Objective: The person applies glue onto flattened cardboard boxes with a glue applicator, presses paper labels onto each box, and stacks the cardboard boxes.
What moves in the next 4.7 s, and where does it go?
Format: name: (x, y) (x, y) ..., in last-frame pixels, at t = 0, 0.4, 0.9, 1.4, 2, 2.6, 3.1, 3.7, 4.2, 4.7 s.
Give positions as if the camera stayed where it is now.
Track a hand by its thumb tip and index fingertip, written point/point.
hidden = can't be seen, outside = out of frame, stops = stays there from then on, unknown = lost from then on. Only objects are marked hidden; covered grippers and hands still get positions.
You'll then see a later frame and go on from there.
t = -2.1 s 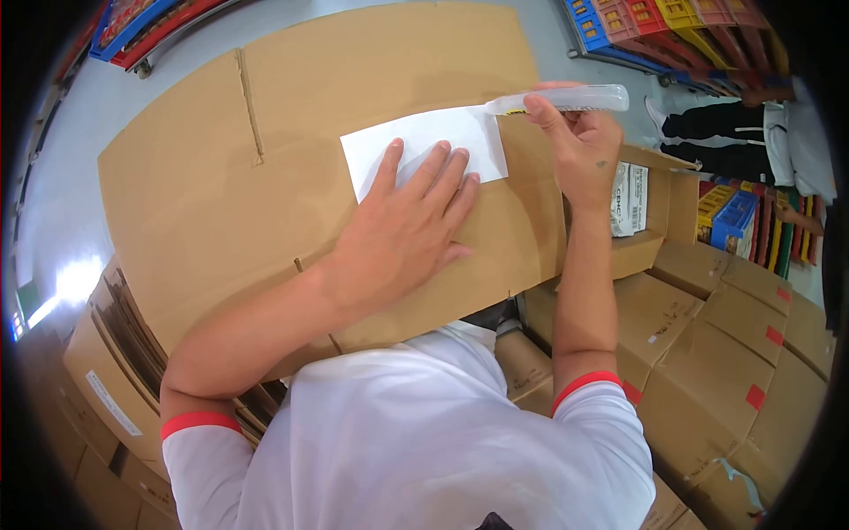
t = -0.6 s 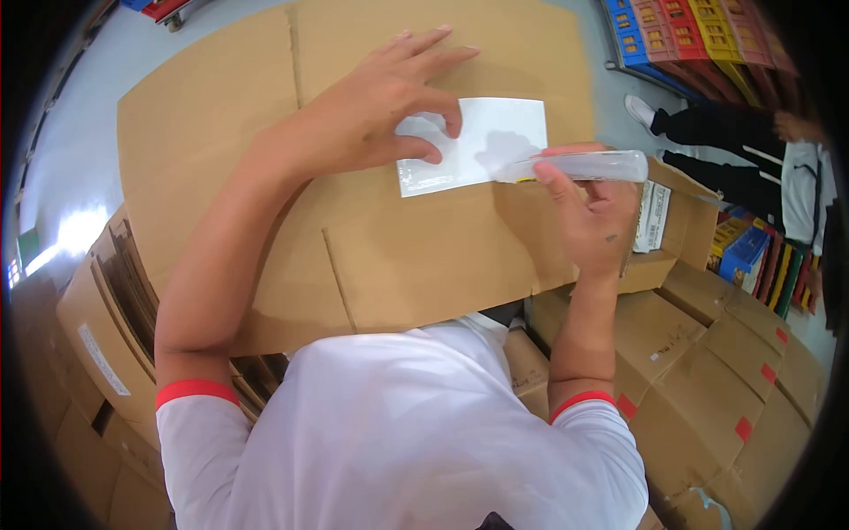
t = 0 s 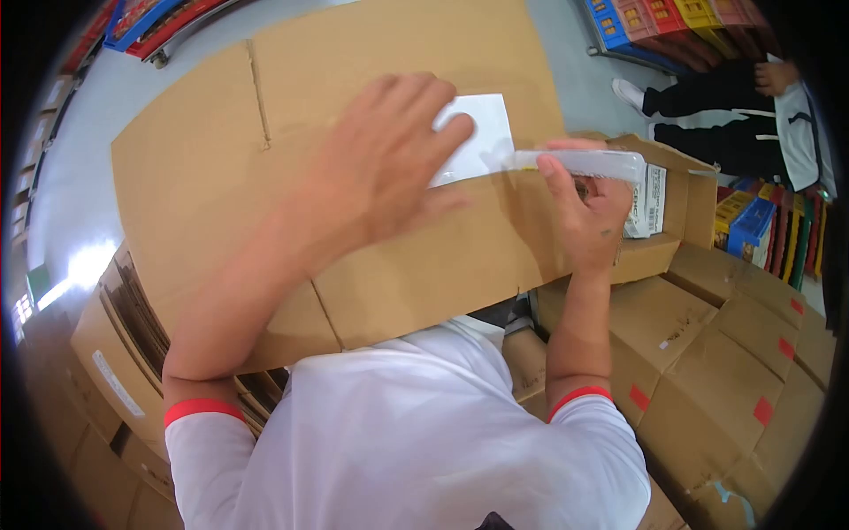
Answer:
clear glue applicator tube: (570, 163) (588, 164) (493, 127) (582, 121) (541, 121) (520, 112) (304, 156) (460, 179) (555, 142) (588, 149)
white paper biscuit label: (458, 143) (405, 63) (289, 35) (451, 131) (446, 146) (441, 146) stops
left hand: (454, 187)/(452, 132) (411, 104)/(389, 66) (193, 57)/outside (378, 137)/(364, 126) (378, 147)/(358, 141) (373, 198)/(385, 131) (285, 134)/(299, 83) (359, 212)/(369, 149) (466, 193)/(459, 101) (488, 239)/(529, 158)
right hand: (542, 162)/(555, 146) (552, 156)/(548, 131) (446, 83)/(442, 88) (539, 120)/(545, 119) (517, 126)/(525, 122) (518, 123)/(527, 92) (321, 178)/(324, 156) (444, 163)/(451, 134) (570, 111)/(561, 100) (613, 126)/(601, 110)

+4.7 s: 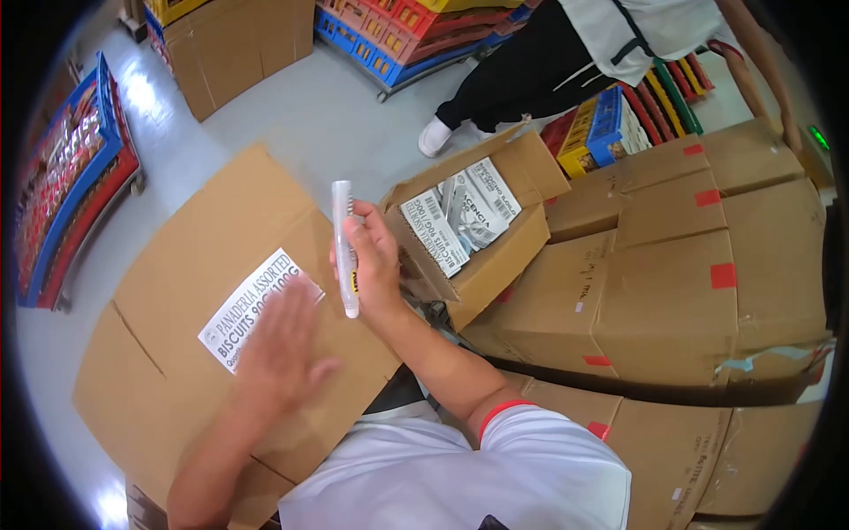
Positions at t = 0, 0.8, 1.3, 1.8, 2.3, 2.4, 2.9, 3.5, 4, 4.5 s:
clear glue applicator tube: (345, 249) (331, 258) (339, 239) (242, 308) (235, 330) (232, 336) (237, 324) (240, 319) (163, 324) (178, 312)
white paper biscuit label: (259, 310) (259, 310) (218, 355) (137, 523) hidden hidden hidden hidden hidden hidden
flattened brown cardboard box: (225, 355) (225, 355) (175, 433) outside outside outside outside outside outside hidden
left hand: (329, 365)/(309, 292) (173, 413)/(133, 381) (117, 504)/(108, 496) outside outside outside (128, 440)/(84, 426) (142, 261)/(140, 278) (133, 284)/(128, 293) (127, 266)/(138, 257)
right hand: (347, 217)/(340, 205) (327, 228)/(325, 200) (333, 205)/(312, 175) (209, 286)/(194, 258) (201, 308)/(188, 285) (195, 319)/(185, 295) (203, 303)/(196, 285) (213, 299)/(209, 279) (140, 304)/(131, 273) (140, 289)/(134, 278)

